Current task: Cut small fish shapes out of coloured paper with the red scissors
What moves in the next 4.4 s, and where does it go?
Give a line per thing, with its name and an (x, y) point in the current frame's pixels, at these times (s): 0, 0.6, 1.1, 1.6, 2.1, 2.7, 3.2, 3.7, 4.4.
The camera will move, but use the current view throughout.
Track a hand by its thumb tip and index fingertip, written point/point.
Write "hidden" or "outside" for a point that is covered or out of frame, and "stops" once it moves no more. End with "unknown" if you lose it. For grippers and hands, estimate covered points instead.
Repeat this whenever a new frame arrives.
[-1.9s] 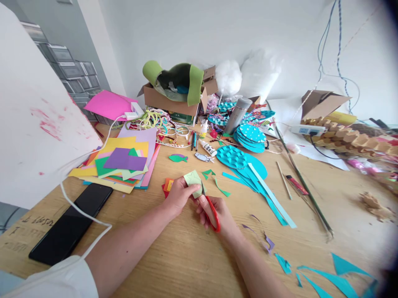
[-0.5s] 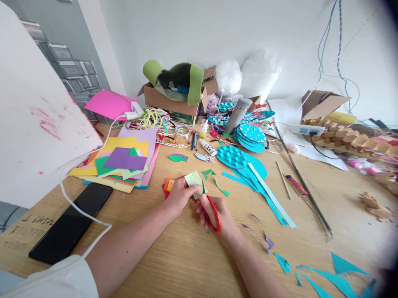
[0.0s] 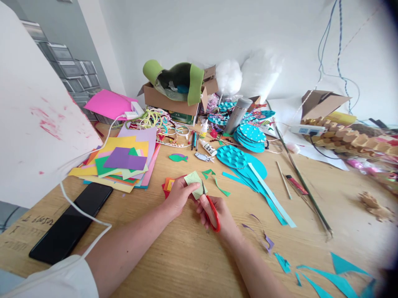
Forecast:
left hand: (202, 185)/(199, 188) (191, 170)/(196, 183) (183, 165)/(197, 183) (201, 185)/(199, 187) (202, 186)/(199, 188) stops

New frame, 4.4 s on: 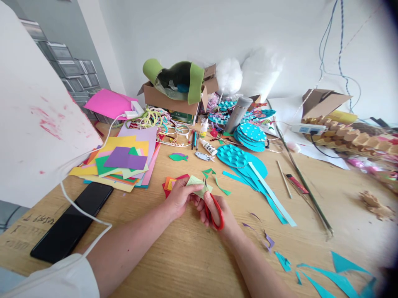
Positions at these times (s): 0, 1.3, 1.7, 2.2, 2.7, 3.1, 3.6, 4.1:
right hand: (204, 189)/(198, 209) (201, 193)/(199, 211) stops

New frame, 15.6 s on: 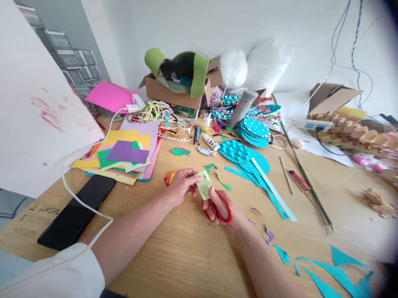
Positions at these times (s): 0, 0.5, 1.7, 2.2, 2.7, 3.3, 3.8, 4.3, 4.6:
right hand: (209, 185)/(203, 209) (208, 190)/(202, 207) (207, 190)/(202, 205) (206, 190)/(202, 206) (206, 189)/(202, 206) (203, 191)/(201, 205) (202, 195)/(203, 206) (193, 210)/(198, 203) (194, 207)/(196, 202)

